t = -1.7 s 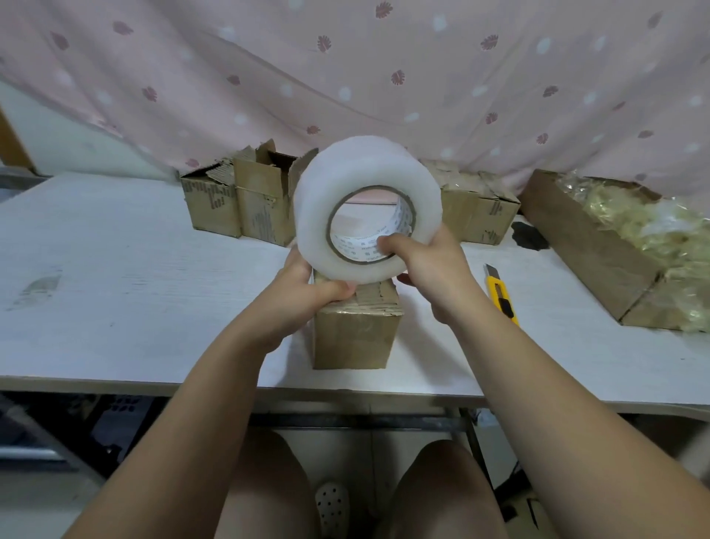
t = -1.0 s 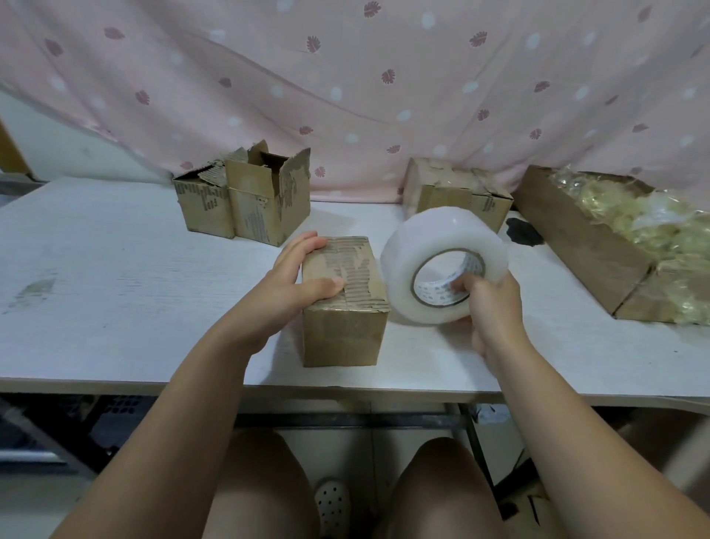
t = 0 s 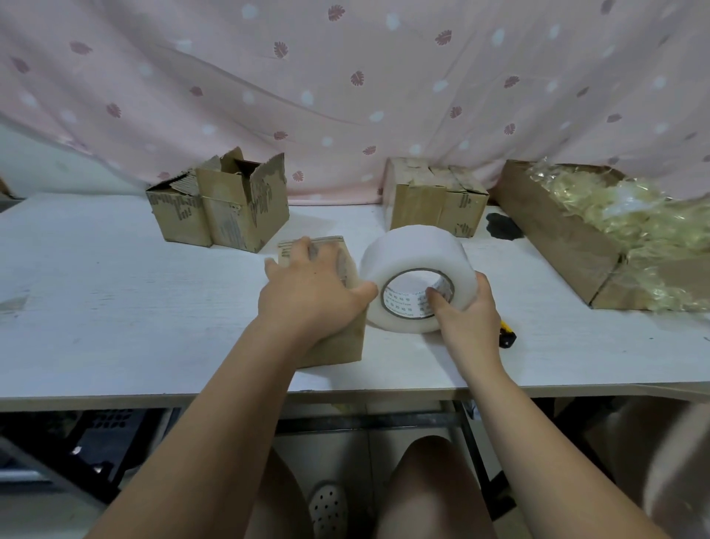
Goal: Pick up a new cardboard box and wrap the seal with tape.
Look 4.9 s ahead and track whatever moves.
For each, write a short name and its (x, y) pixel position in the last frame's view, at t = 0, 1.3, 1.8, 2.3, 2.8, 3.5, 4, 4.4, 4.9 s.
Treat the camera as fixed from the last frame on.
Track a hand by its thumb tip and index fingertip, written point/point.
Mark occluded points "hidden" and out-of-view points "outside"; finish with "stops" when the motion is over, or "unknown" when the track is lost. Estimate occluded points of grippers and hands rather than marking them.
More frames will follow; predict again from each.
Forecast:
roll of clear packing tape: (418, 279) (398, 211) (353, 214) (414, 231) (429, 275) (442, 274) stops
small closed cardboard box: (322, 302) (334, 287) (328, 304) (328, 301) (327, 300) (333, 303) (326, 297) (324, 298) (319, 296)
yellow utility knife: (503, 330) (503, 330) (503, 330) (503, 330) (503, 330) (503, 330) (500, 325) (522, 322) (497, 183)
left hand: (372, 281)/(332, 241) (318, 274)/(298, 236) (349, 279)/(318, 221) (350, 279)/(321, 230) (316, 257)/(335, 246) (390, 260)/(368, 240) (372, 280)/(374, 250) (374, 283)/(374, 245) (364, 284)/(368, 241)
right hand: (427, 286)/(447, 274) (387, 237)/(396, 223) (361, 240)/(364, 218) (425, 248)/(434, 222) (439, 288)/(450, 267) (482, 292)/(483, 243) (473, 314)/(486, 277) (491, 301)/(488, 287) (475, 232)/(463, 196)

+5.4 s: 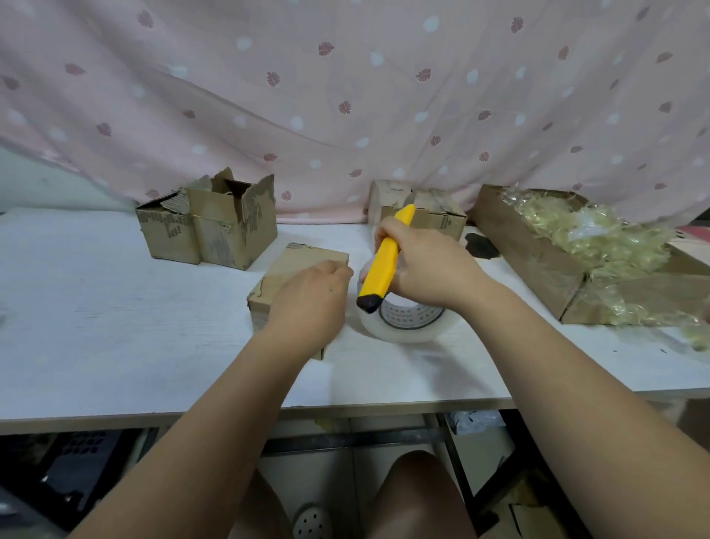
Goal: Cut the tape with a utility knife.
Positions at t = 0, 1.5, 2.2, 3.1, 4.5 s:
small closed cardboard box: (297, 298) (265, 292) stops
yellow utility knife: (386, 259) (381, 265) (405, 186) (369, 193) (374, 193)
left hand: (332, 292)/(346, 269) (329, 275)/(306, 255) (346, 271)/(305, 238) (349, 266)/(282, 213) (352, 265)/(287, 212)
right hand: (365, 268)/(380, 245) (365, 282)/(378, 253) (352, 168)/(353, 181) (337, 214)/(336, 234) (336, 203)/(338, 235)

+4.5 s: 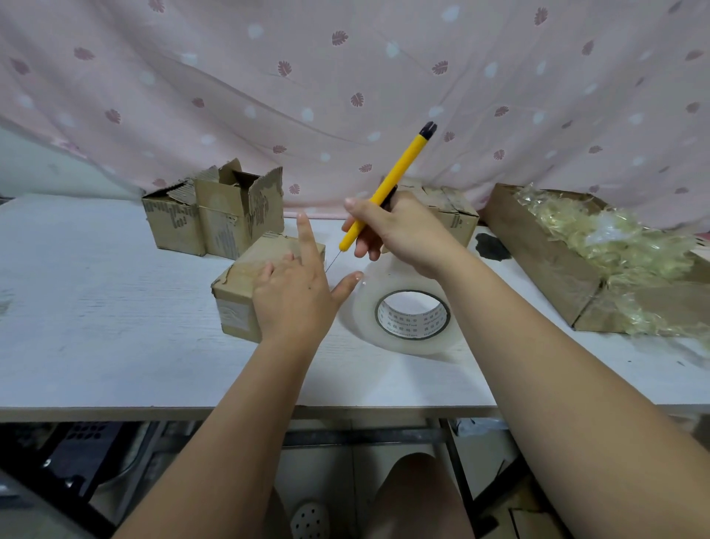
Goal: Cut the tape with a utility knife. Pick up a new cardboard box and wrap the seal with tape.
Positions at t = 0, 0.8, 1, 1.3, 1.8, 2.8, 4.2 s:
yellow utility knife: (386, 189) (368, 194) (401, 180) (447, 187) (465, 284) (465, 291) (465, 291)
left hand: (360, 263)/(294, 206) (360, 264)/(294, 204) (359, 264)/(301, 207) (369, 266)/(314, 215) (355, 269)/(312, 233) (353, 269)/(310, 246) (357, 269)/(309, 223)
right hand: (345, 198)/(346, 232) (336, 221)/(348, 244) (354, 186)/(358, 197) (419, 190)/(417, 177) (476, 291)/(473, 282) (448, 217)/(440, 229) (348, 243)/(358, 263)

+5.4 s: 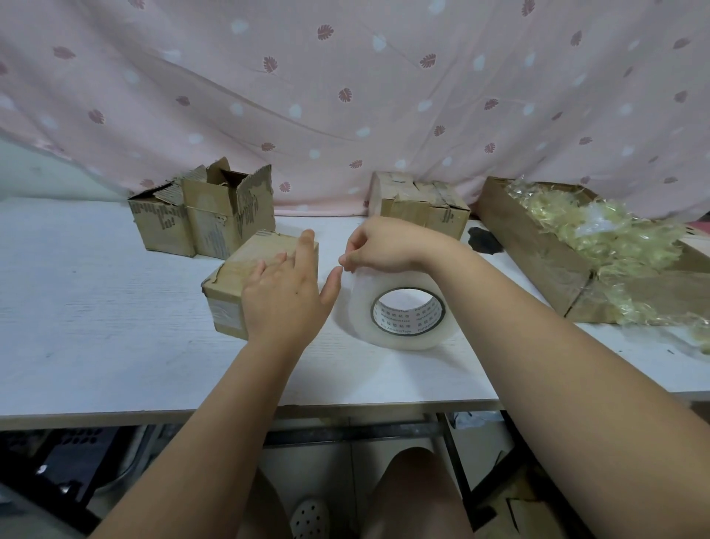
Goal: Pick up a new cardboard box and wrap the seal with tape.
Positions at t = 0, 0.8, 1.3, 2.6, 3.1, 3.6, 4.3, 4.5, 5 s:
small closed cardboard box: (256, 284) (256, 284) (249, 283) (215, 284) (191, 286) stops
left hand: (333, 265)/(302, 231) (313, 274)/(297, 236) (281, 276)/(254, 216) (255, 271)/(256, 253) (237, 273)/(228, 229) (280, 296)/(279, 297) (305, 307)/(304, 296) (302, 310)/(303, 296) (297, 309)/(299, 289)
right hand: (337, 259)/(346, 273) (345, 269)/(339, 278) (331, 273)/(329, 279) (288, 300)/(286, 285) (283, 300)/(281, 295) (295, 285)/(295, 277) (298, 284)/(285, 281) (296, 285)/(282, 284) (292, 290)/(280, 294)

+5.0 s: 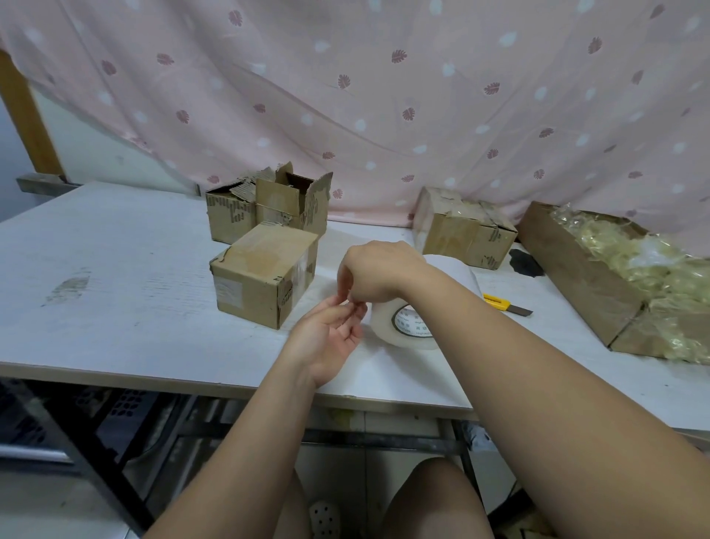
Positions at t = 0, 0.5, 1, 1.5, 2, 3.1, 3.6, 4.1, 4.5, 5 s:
roll of clear packing tape: (425, 302) (425, 302) (421, 298) (445, 294) (432, 292) stops
small closed cardboard box: (264, 276) (264, 276) (264, 276) (264, 276) (264, 276) (264, 276) (275, 268) (323, 223) (390, 195) (417, 164)
left hand: (356, 307)/(360, 289) (353, 299)/(343, 290) (352, 296)/(347, 281) (337, 306)/(341, 276) (327, 316)/(336, 270) (353, 312)/(353, 296) (289, 266)/(252, 233) (299, 225)/(307, 227) (359, 189)/(366, 185) (391, 179)/(385, 144)
right hand: (353, 289)/(340, 292) (403, 219)/(408, 225) (424, 311)/(442, 281) (471, 293)/(463, 246) (458, 286)/(445, 239) (457, 302)/(488, 250) (352, 298)/(337, 276) (346, 248)/(351, 217) (409, 205)/(404, 195) (439, 169)/(447, 149)

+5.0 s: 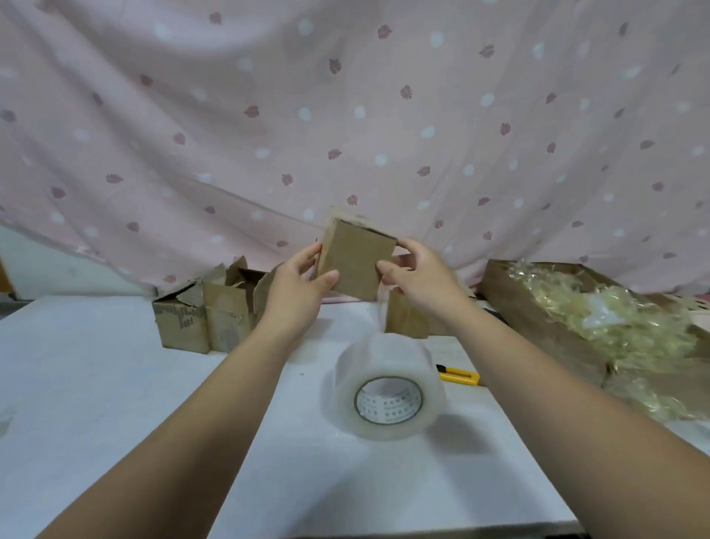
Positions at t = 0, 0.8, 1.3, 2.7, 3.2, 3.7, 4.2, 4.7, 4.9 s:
small closed cardboard box: (355, 256) (359, 289) (362, 295) stops
small cardboard box with open flaps: (236, 306) (236, 306) (236, 306) (236, 358) (231, 384) (212, 411) (198, 409) (206, 410) (205, 410)
left hand: (331, 273)/(322, 240) (349, 308)/(340, 286) (350, 319)/(332, 288) (228, 343)/(223, 352) (210, 400)/(184, 404) (204, 397)/(209, 391) (194, 389)/(198, 379) (166, 381)/(150, 348) (166, 384)/(160, 334)
right hand: (378, 258)/(385, 236) (387, 305)/(377, 283) (386, 308)/(383, 280) (286, 287)/(280, 300) (243, 341)/(237, 342) (242, 359)/(256, 328) (224, 367)/(217, 379) (256, 376)/(254, 351) (254, 375)/(251, 326)

